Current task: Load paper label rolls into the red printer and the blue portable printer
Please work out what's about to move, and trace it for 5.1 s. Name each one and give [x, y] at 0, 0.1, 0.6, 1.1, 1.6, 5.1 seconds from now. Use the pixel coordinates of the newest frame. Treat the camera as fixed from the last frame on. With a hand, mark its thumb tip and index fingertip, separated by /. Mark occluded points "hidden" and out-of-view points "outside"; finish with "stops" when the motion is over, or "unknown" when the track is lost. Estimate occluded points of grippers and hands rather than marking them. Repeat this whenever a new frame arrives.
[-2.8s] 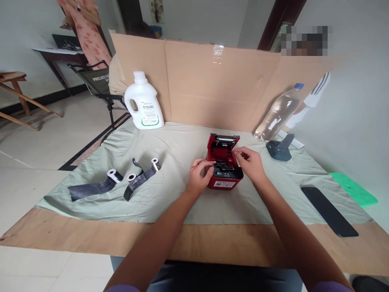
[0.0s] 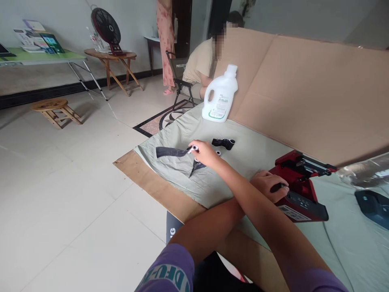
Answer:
red printer with black lid: [299, 191] [300, 192] [298, 191] [302, 187] [331, 210] [321, 197]
black label roll with white core: hidden hidden hidden [237, 147] [332, 180] [305, 195]
left hand: [288, 189]/[290, 186] [288, 189]/[289, 187] [287, 189]/[289, 187] [281, 186]/[285, 187] [335, 184]/[320, 165] [305, 211]/[310, 215]
right hand: [193, 150]/[187, 148] [193, 151]/[188, 148] [196, 161]/[198, 159] [250, 139]/[248, 148] [356, 175]/[346, 183] unknown

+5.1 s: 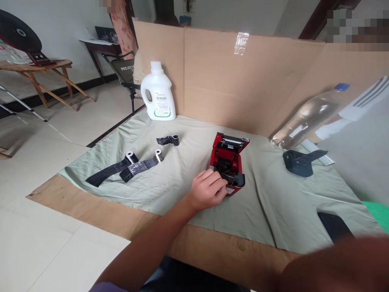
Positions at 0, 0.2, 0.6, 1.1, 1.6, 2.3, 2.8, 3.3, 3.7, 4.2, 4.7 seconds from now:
red printer with black lid: [227, 167] [228, 165] [228, 167] [227, 169] [226, 169] [217, 148] [161, 117] [162, 123] stops
dark blue portable printer: [298, 163] [298, 163] [298, 163] [298, 163] [298, 163] [298, 163] [298, 163] [298, 163] [298, 163] [299, 161] [238, 153]
left hand: [223, 183]/[227, 184] [220, 181]/[222, 185] [222, 190]/[220, 194] [211, 162]/[212, 157] [213, 163]/[213, 156] [202, 143]/[207, 144] unknown

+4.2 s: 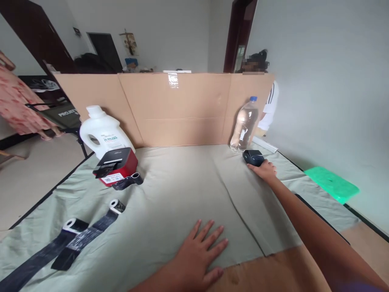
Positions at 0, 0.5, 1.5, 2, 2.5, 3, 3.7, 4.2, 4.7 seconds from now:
dark blue portable printer: [253, 158] [203, 171] [188, 185] stops
left hand: [221, 274]/[230, 242] [223, 284]/[229, 246] [222, 287]/[227, 247] [180, 211]/[184, 216] [175, 195]/[175, 177] [176, 196]/[176, 178] [173, 193]/[178, 182] [180, 188]/[178, 179] [183, 189]/[179, 177]
right hand: [248, 164]/[262, 161] [199, 180]/[211, 172] [184, 197]/[194, 171] [183, 199]/[194, 171] [184, 200]/[195, 172] [185, 201]/[196, 174] [185, 201]/[192, 177] [185, 198]/[195, 172] unknown

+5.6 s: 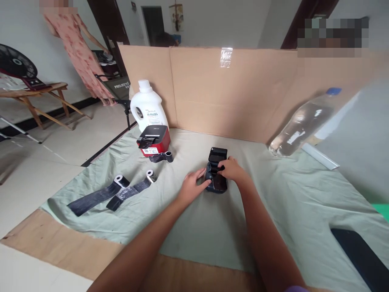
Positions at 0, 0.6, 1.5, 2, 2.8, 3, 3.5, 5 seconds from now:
black label roll with streaked tail: [151, 176] [151, 176] [151, 176] [151, 176] [152, 177] [149, 172] [194, 175] [217, 171]
black label roll with curled tail: [216, 166] [214, 153] [160, 164] [163, 170] [160, 167] [159, 166] stops
right hand: [218, 173]/[217, 168] [215, 155]/[214, 151] [159, 166]/[156, 165] [158, 166]/[152, 164] [154, 174]/[148, 177] [155, 172]/[150, 174] [204, 174]/[195, 173] [219, 167]/[221, 162]

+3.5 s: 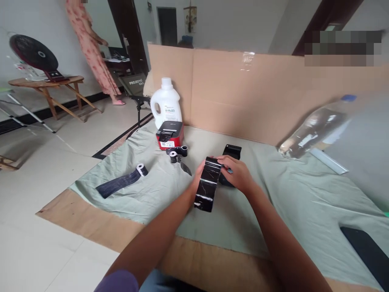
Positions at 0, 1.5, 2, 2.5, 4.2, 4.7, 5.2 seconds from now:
red printer with black lid: [171, 135] [171, 135] [171, 135] [171, 135] [171, 135] [170, 136] [174, 121]
dark blue portable printer: [230, 163] [231, 170] [230, 175] [230, 176] [321, 177] [313, 177] [313, 177]
black label roll with streaked tail: [211, 168] [229, 168] [230, 179] [232, 183] hidden hidden hidden
left hand: [210, 159]/[217, 166] [235, 188]/[230, 174] [235, 189]/[232, 186] [236, 189]/[231, 190] [231, 180]/[232, 178] [162, 124]/[161, 130] [165, 118]/[169, 116]
right hand: [222, 168]/[215, 166] [233, 164]/[234, 160] [235, 166]/[230, 162] [232, 167]/[229, 159] [287, 165]/[309, 153] [176, 143]/[180, 135] [176, 135]/[185, 117]

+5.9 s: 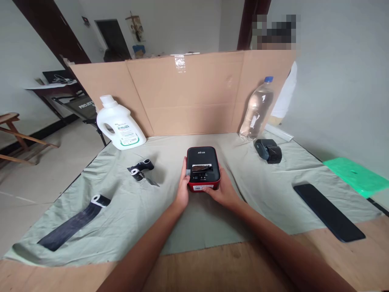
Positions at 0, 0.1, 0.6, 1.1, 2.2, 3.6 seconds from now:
left hand: [190, 172]/[188, 157] [190, 174]/[188, 158] [187, 175]/[184, 160] [186, 176]/[187, 177] [185, 169]/[181, 179] [182, 175]/[185, 167]
right hand: [202, 186]/[212, 161] [202, 187]/[213, 162] [201, 188]/[216, 163] [202, 187]/[213, 166] [202, 187]/[211, 168] [217, 174]/[211, 162]

